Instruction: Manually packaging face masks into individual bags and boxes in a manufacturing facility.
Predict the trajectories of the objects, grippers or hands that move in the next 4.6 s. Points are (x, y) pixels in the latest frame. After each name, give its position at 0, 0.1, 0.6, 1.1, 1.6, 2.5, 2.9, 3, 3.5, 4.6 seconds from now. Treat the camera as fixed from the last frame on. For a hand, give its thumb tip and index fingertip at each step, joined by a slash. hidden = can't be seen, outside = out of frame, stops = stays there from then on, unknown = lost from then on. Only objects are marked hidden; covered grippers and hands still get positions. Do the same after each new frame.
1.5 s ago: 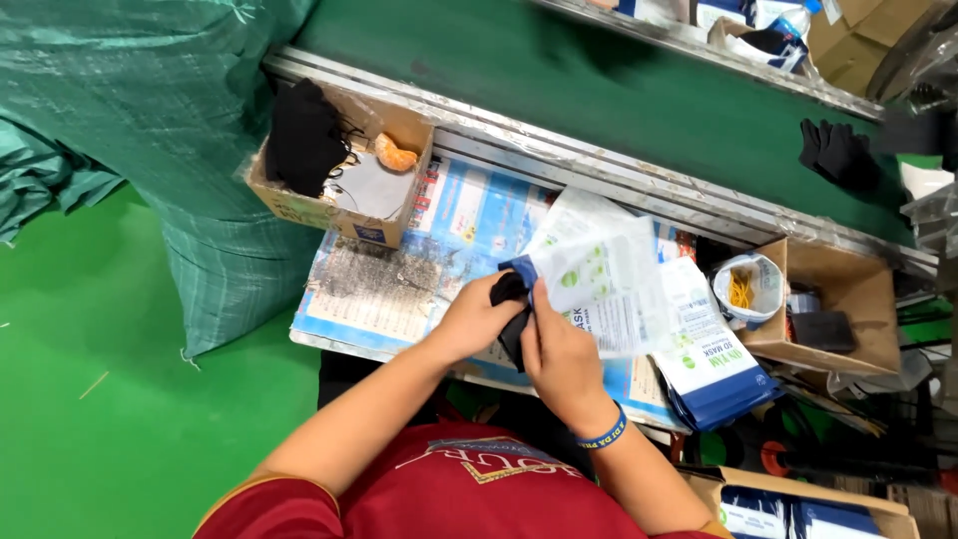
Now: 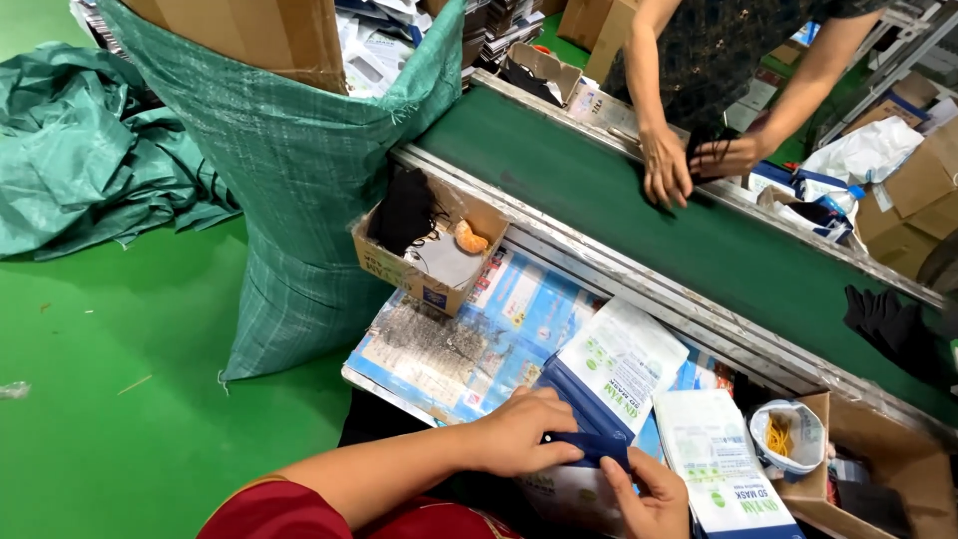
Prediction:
white and blue mask bag: (576, 476) (582, 481) (616, 494) (622, 493) (565, 159) hidden hidden hidden hidden hidden
bunch of black face masks: (895, 328) (895, 328) (895, 328) (895, 328) (895, 328) (781, 194) (719, 173) (717, 172) (689, 240) (516, 337)
left hand: (576, 460)/(572, 441) (577, 459)/(573, 446) (594, 471)/(569, 455) (600, 472)/(592, 451) (492, 186)/(501, 188) (532, 322)/(542, 301) (642, 184)/(616, 187) (655, 204)/(627, 198) (578, 328)/(575, 270) (502, 365)/(508, 337)
right hand: (609, 468)/(605, 455) (617, 471)/(615, 455) (666, 487)/(669, 480) (654, 493)/(662, 480) (749, 492)/(736, 488) (700, 252)/(718, 260) (665, 234)/(681, 228) (658, 234)/(669, 231) (607, 348)/(606, 325) (514, 391)/(521, 375)

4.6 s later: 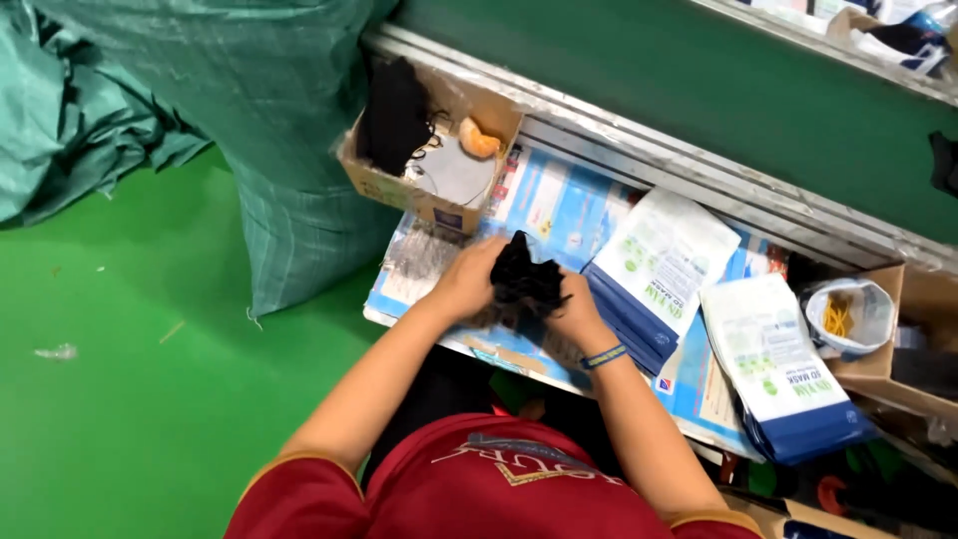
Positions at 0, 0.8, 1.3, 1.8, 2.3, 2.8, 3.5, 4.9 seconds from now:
bunch of black face masks: (525, 280) (635, 298) (707, 375) (737, 392) (736, 379) hidden hidden hidden
white and blue mask bag: (659, 277) (664, 259) (660, 263) (670, 262) (672, 260) (624, 294) (614, 391) outside
bunch of black face masks: (944, 162) (944, 162) (944, 162) (944, 162) (944, 162) (944, 162) (944, 162) (637, 84)
left hand: (510, 270)/(513, 240) (546, 286)/(537, 262) (607, 364)/(605, 334) (604, 337)/(606, 300) (609, 281)/(632, 260) (583, 311)/(605, 296) (623, 373)/(632, 324) (663, 68)/(609, 66)
right hand: (526, 294)/(532, 277) (636, 310)/(637, 299) (669, 274)/(675, 277) (670, 268)/(655, 256) (655, 273)/(651, 257) (576, 334)/(574, 299) (626, 368)/(631, 365) (668, 100)/(680, 76)

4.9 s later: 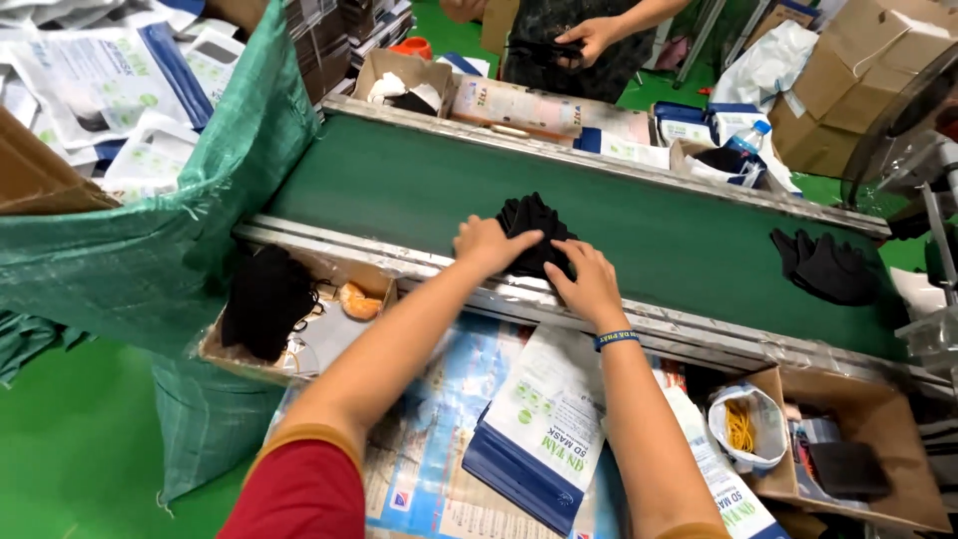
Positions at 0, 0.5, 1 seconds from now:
bunch of black face masks: (534, 235) (516, 349) (430, 520)
left hand: (539, 238)/(495, 236) (503, 360)/(486, 282) (422, 515)/(413, 443)
right hand: (549, 268)/(556, 243) (556, 366)/(543, 324) (459, 521)/(456, 476)

